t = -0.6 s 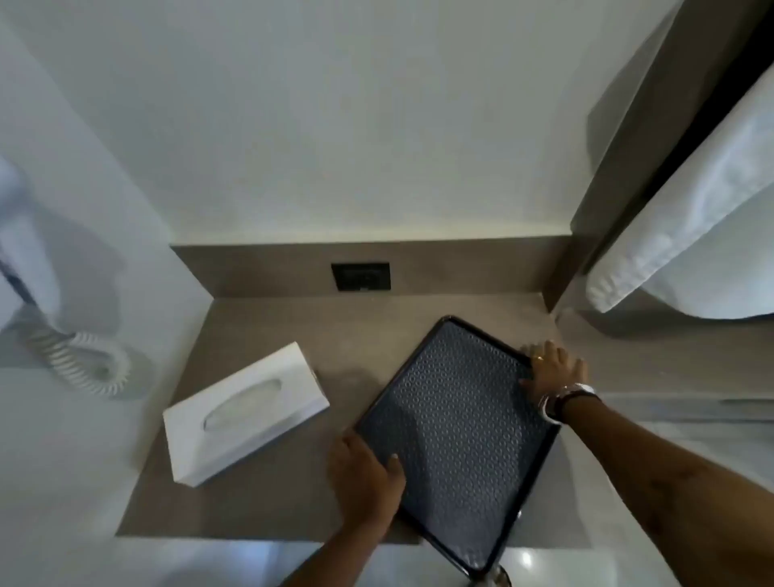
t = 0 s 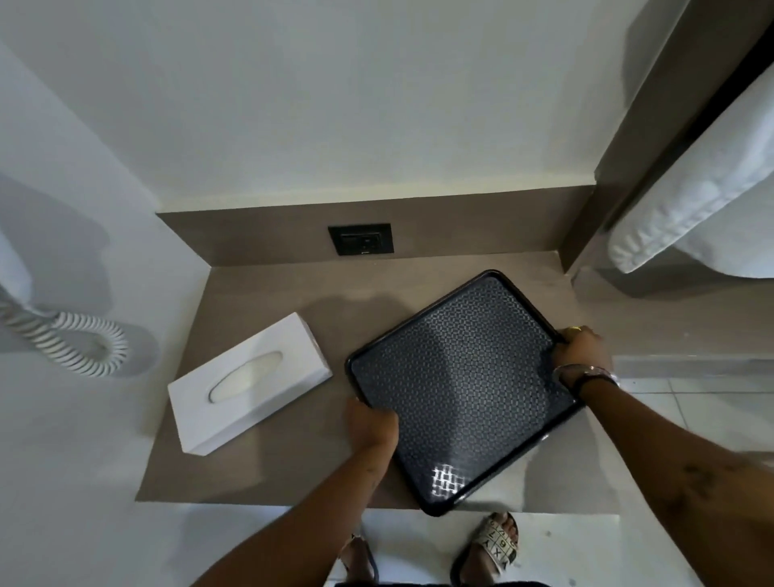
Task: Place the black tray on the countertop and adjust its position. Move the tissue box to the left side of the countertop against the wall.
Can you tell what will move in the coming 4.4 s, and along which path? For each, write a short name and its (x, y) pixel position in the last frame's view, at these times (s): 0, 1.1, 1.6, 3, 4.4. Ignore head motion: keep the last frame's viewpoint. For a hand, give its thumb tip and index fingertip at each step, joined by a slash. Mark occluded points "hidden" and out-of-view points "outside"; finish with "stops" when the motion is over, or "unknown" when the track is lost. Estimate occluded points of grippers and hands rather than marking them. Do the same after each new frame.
black textured tray: (466, 387) (457, 375) (455, 361) (450, 317) (450, 317)
white tissue box: (248, 381) (248, 381) (248, 381) (248, 377) (208, 324)
left hand: (385, 408)/(388, 405) (441, 506)/(417, 443) (439, 490)/(413, 430) (296, 391)/(265, 332) (246, 331)/(201, 310)
right hand: (562, 350)/(556, 341) (458, 493)/(480, 443) (450, 477)/(473, 429) (356, 474)/(361, 417) (330, 472)/(346, 416)

